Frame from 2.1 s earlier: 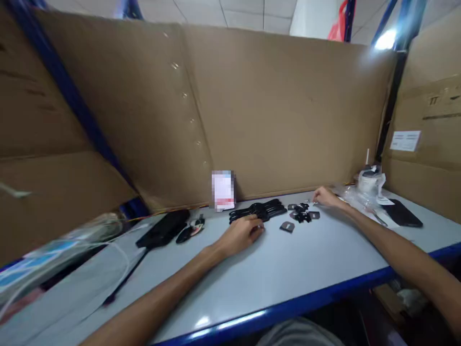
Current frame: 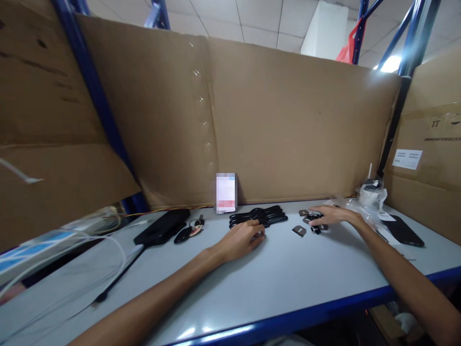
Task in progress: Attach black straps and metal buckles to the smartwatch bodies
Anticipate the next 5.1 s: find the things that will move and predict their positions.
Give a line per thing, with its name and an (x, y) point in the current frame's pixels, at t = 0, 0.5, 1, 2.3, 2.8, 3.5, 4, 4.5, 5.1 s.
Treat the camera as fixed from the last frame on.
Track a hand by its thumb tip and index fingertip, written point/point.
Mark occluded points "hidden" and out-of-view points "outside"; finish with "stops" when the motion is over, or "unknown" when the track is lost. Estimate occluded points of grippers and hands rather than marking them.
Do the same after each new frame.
small black clip: hidden hidden hidden (292, 231) (292, 231) (298, 227) (304, 223) hidden hidden
left hand: (261, 236)/(263, 237) (261, 236)/(263, 238) (261, 236)/(263, 238) (252, 221)/(252, 210) (252, 222)/(250, 214) (254, 222)/(252, 214) (257, 217)/(255, 209) (258, 213)/(255, 206) (259, 212)/(256, 204)
right hand: (312, 224)/(308, 212) (314, 225)/(309, 218) (321, 214)/(316, 214) (297, 221)/(293, 220) (298, 219)/(293, 220) (302, 229)/(296, 231) (308, 225)/(301, 226) (308, 223)/(301, 221) (306, 224)/(299, 222)

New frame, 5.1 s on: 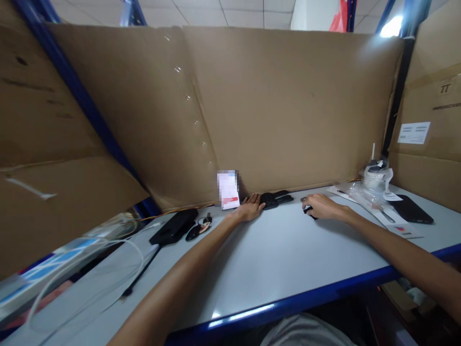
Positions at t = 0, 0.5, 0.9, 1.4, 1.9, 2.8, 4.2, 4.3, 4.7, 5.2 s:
left hand: (264, 204)/(261, 197) (265, 204)/(262, 195) (267, 211)/(268, 199) (265, 227)/(270, 214) (270, 230)/(273, 215) (269, 230)/(274, 216) (270, 230)/(272, 219) (270, 230)/(272, 219) (269, 229)/(271, 221) (266, 228)/(267, 223)
right hand: (310, 211)/(303, 210) (314, 211)/(304, 208) (308, 200)/(313, 206) (313, 203)/(314, 204) (317, 212)/(315, 211) (300, 216)/(302, 217) (307, 217)/(303, 213) (308, 214)/(306, 212) (308, 205)/(308, 207) (306, 209)/(302, 214)

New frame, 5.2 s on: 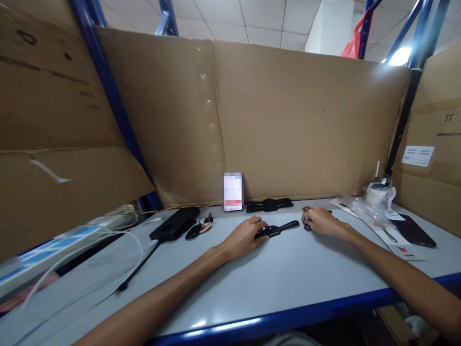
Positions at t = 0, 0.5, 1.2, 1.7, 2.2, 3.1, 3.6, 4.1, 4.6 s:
right hand: (308, 221)/(304, 225) (302, 230)/(309, 228) (305, 230)/(308, 229) (305, 229)/(306, 226) (304, 230)/(305, 227) (323, 210)/(322, 211) (312, 214)/(315, 215) (314, 216)/(310, 217) (311, 217)/(309, 218)

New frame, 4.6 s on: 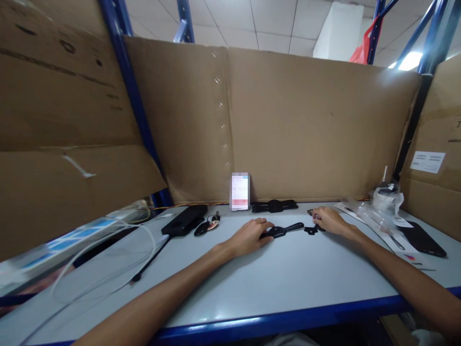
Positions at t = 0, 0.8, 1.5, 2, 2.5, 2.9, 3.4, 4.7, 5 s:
black strap: (277, 232) (277, 233) (276, 234) (277, 243) (275, 245) (277, 245) (281, 244) (277, 226) (283, 227)
gray metal plate: hidden hidden hidden hidden hidden hidden (316, 226) (286, 227) (286, 237)
left hand: (271, 237)/(275, 229) (270, 237)/(276, 230) (268, 237)/(274, 234) (268, 239)/(284, 237) (276, 234)/(279, 233) (279, 241)/(276, 242) (281, 249)/(274, 248) (281, 222)/(277, 235) (286, 231)/(279, 241)
right hand: (315, 220)/(314, 220) (315, 222)/(315, 222) (322, 217)/(322, 217) (326, 225)/(325, 222) (327, 222)/(325, 221) (318, 230)/(324, 230) (317, 232)/(321, 228) (287, 231)/(295, 235) (283, 237)/(289, 243)

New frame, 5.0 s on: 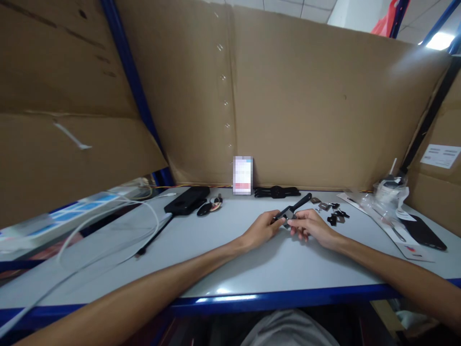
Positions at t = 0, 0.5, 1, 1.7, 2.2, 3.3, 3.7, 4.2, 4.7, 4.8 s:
black strap: (287, 212) (288, 212) (287, 219) (273, 214) (273, 213) (273, 220) (278, 209) (286, 214) stops
gray metal plate: (289, 222) (287, 222) (300, 206) (299, 207) (296, 214) (293, 218) (287, 217) stops
left hand: (289, 216)/(282, 226) (289, 215)/(280, 225) (288, 225)/(278, 228) (266, 214)/(267, 215) (262, 212)/(269, 210) (267, 217)/(266, 218) (281, 209)/(275, 215) (289, 217)/(284, 226) stops
right hand: (286, 222)/(292, 228) (290, 227)/(294, 228) (304, 207)/(310, 212) (303, 209)/(306, 214) (301, 214)/(304, 220) (296, 217)/(301, 222) (289, 221)/(296, 224) (287, 221)/(291, 227) stops

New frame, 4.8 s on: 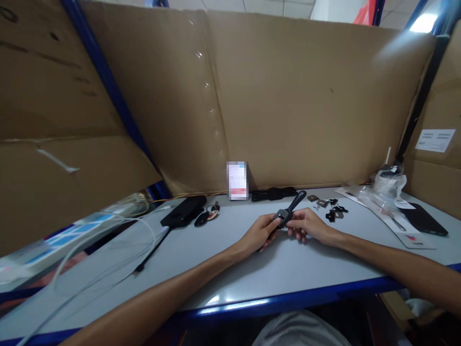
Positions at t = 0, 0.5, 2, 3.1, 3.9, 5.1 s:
small black clip: hidden (312, 218) (298, 206) (286, 218) stops
right hand: (286, 225)/(287, 227) (309, 193)/(312, 202) (295, 206)/(300, 207) (285, 218)/(296, 224) (286, 214)/(294, 224) (320, 206)/(316, 209)

